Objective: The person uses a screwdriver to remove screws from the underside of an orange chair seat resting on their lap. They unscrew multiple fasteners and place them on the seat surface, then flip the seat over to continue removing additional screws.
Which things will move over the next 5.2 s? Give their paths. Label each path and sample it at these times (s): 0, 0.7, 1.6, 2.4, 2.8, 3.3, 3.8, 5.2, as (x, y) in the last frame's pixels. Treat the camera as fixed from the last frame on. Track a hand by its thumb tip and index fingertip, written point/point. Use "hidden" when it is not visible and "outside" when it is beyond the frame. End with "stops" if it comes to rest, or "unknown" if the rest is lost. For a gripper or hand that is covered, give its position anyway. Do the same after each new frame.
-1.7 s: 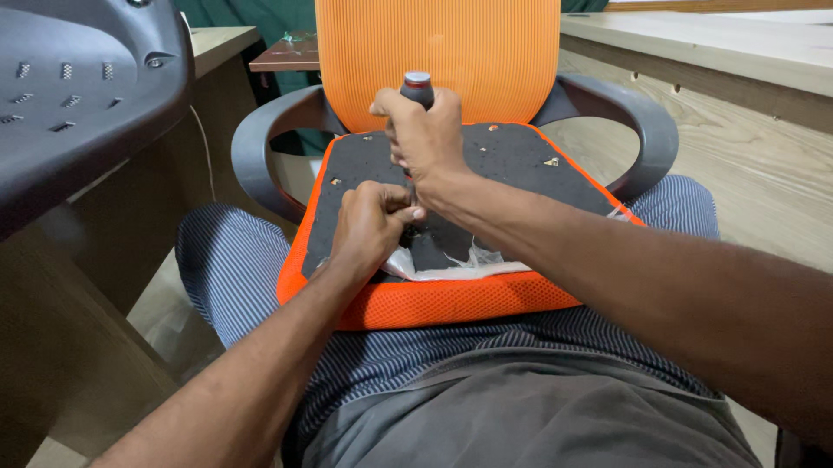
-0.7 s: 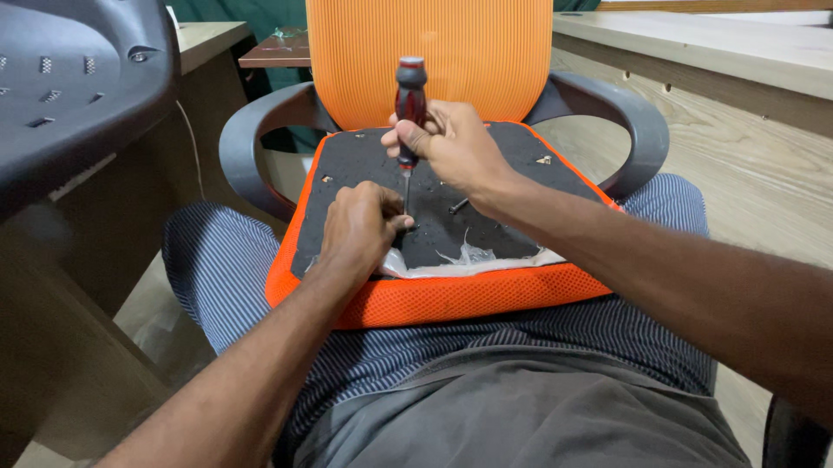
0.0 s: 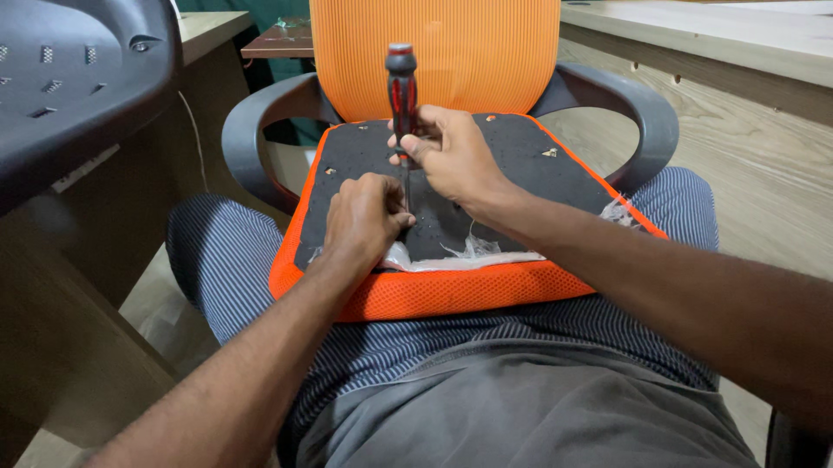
red and black screwdriver: (404, 122) (420, 118) (414, 122) (425, 122) (418, 126) (415, 131) (409, 131) (408, 132)
left hand: (410, 222)/(402, 210) (376, 210)/(399, 192) (417, 205)/(401, 196) (414, 200)/(410, 195) (415, 205)/(404, 201) (368, 189)/(381, 195) (377, 212)/(399, 204) (418, 204)/(402, 206)
right hand: (398, 138)/(390, 127) (414, 133)/(409, 124) (396, 144)/(403, 133) (403, 132)/(414, 142) (402, 90)/(426, 77) (394, 99)/(431, 104) (393, 106)/(417, 111) (382, 85)/(427, 105)

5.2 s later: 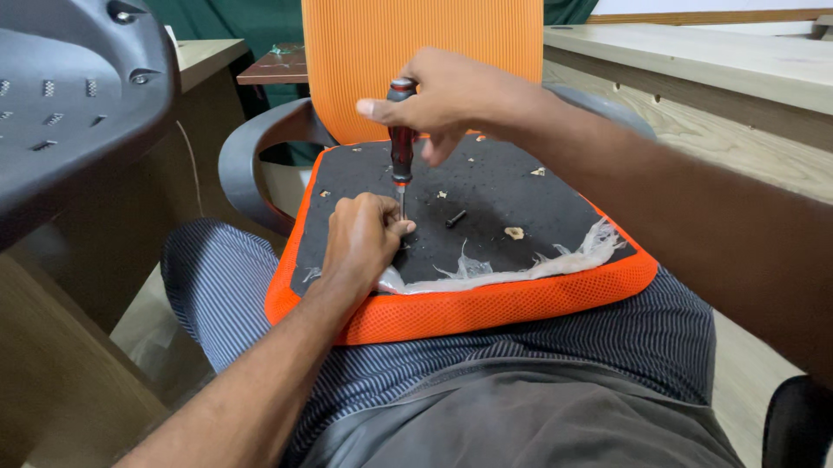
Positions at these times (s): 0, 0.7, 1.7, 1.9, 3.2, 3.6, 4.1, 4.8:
red and black screwdriver: (402, 156) (413, 160) (413, 151) (414, 150) (429, 159) (420, 132) (407, 156) (410, 150)
left hand: (413, 224)/(397, 226) (419, 226)/(401, 230) (416, 221)/(399, 217) (415, 213)/(393, 214) (418, 226)/(413, 220) (410, 227)/(404, 218) stops
right hand: (376, 112)/(419, 130) (394, 149)/(418, 139) (243, 323)/(256, 331) (242, 316)/(273, 312) (226, 383)/(246, 373) (320, 175)/(316, 180) (393, 84)/(401, 106) (392, 106)/(436, 128)

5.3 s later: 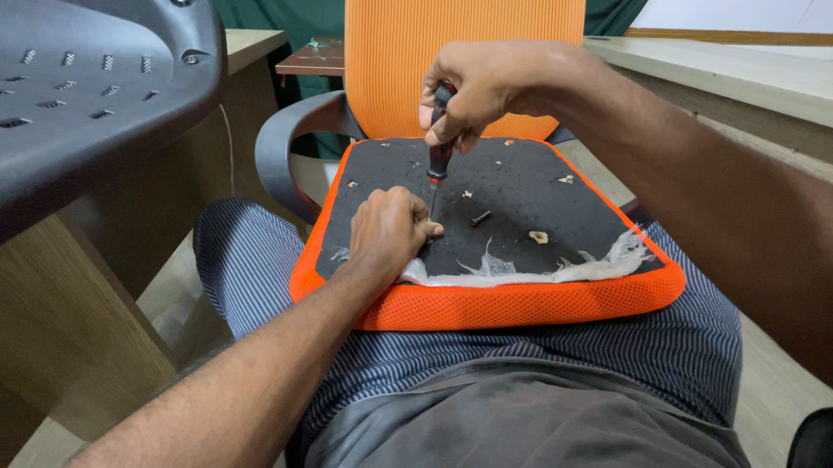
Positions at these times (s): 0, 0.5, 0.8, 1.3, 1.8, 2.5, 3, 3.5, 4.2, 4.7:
red and black screwdriver: (440, 152) (430, 157) (476, 152) (578, 176) (585, 188) (587, 188) (587, 177) (590, 174) (665, 135) (677, 179)
orange chair seat cushion with black underside: (478, 227) (478, 227) (478, 227) (478, 227) (483, 228) (470, 213) (463, 219) (464, 214) (490, 161) (480, 193)
left hand: (442, 232)/(426, 226) (446, 231)/(424, 222) (446, 234)/(423, 229) (444, 229)/(427, 226) (440, 237)/(424, 222) (399, 299)/(422, 248) (336, 233)/(301, 221) (283, 225)/(274, 262) (214, 151)/(229, 177) (198, 181)/(197, 215)
right hand: (429, 139)/(441, 131) (417, 139)/(414, 127) (482, 132)/(486, 123) (597, 174)/(591, 178) (582, 195)/(594, 205) (583, 188)/(595, 197) (582, 199)/(583, 200) (567, 191)/(583, 201) (646, 145)/(667, 160) (652, 185)/(677, 203)

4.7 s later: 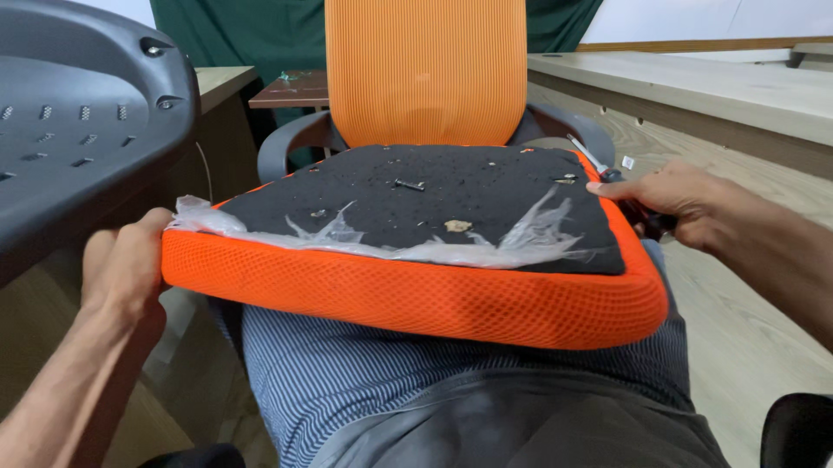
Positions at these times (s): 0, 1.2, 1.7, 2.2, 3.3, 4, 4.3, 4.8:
red and black screwdriver: (614, 182) (597, 160) (624, 203) (570, 183) (554, 188) (593, 147) (596, 146) (600, 146)
orange chair seat cushion with black underside: (419, 211) (435, 257) (421, 251) stops
left hand: (163, 221)/(163, 253) (242, 248)/(206, 283) (255, 198)/(237, 213) (522, 274)/(521, 245) (525, 265)/(516, 252) (530, 257)/(523, 233) (528, 257)/(528, 243) (532, 253)/(528, 242)
right hand: (593, 189)/(618, 204) (579, 176)/(594, 191) (602, 222)/(649, 230) (562, 199)/(559, 200) (574, 188)/(581, 178) (588, 122)/(607, 113) (590, 119)/(616, 110) (589, 122)/(620, 104)

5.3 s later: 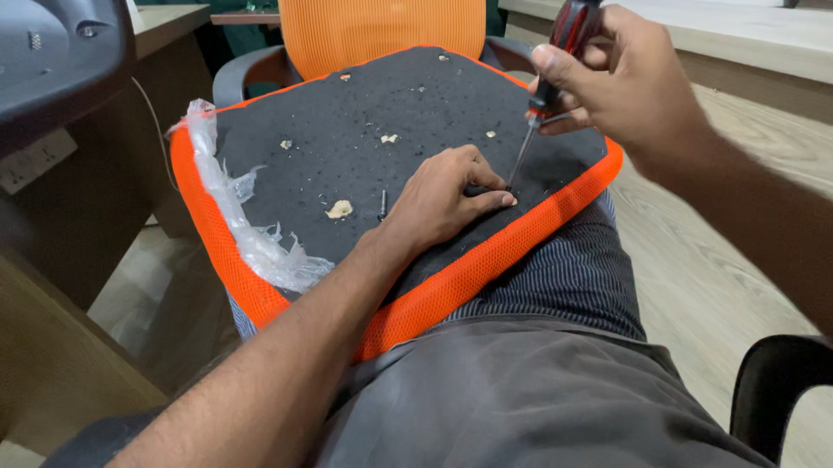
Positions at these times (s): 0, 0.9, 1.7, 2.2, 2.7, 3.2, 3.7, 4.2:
red and black screwdriver: (552, 81) (570, 83) (537, 77) (554, 81) (549, 81) (540, 77) (548, 77) (551, 76)
left hand: (510, 202)/(504, 191) (508, 197)/(503, 186) (510, 199)/(505, 187) (509, 200)/(506, 192) (510, 202)/(504, 190) (510, 198)/(504, 185) (517, 186)/(512, 179) (515, 189)/(510, 182)
right hand: (545, 55)/(557, 51) (553, 67)/(566, 61) (525, 96)/(523, 72) (548, 101)/(539, 71) (539, 108)/(528, 82) (526, 104)/(516, 91) (540, 100)/(528, 89) (546, 89)/(532, 76)

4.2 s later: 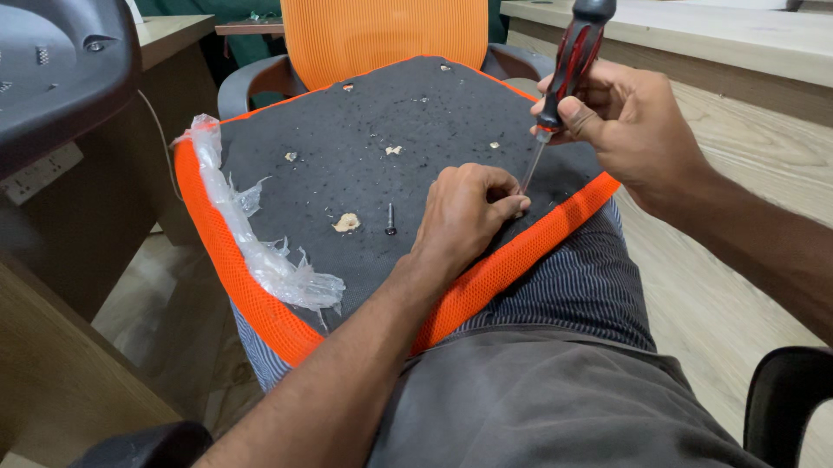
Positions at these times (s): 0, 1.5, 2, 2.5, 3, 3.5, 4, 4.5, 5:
red and black screwdriver: (561, 91) (554, 91) (560, 92) (556, 90) (554, 91) (564, 91) (561, 87) (577, 96) (558, 87)
left hand: (525, 202)/(520, 195) (534, 179)/(542, 168) (527, 184)/(530, 184) (542, 185)/(528, 188) (535, 182)/(536, 174) (535, 185)/(538, 171) (540, 188)/(523, 185) (537, 194)/(535, 188) (533, 184)/(537, 179)
right hand: (557, 104)/(542, 90) (539, 107)/(527, 94) (537, 118)/(527, 95) (549, 109)/(532, 90) (565, 97)/(532, 86) (564, 105)/(541, 86) (556, 107)/(541, 88) (544, 112)/(539, 87) (540, 115)/(526, 89)

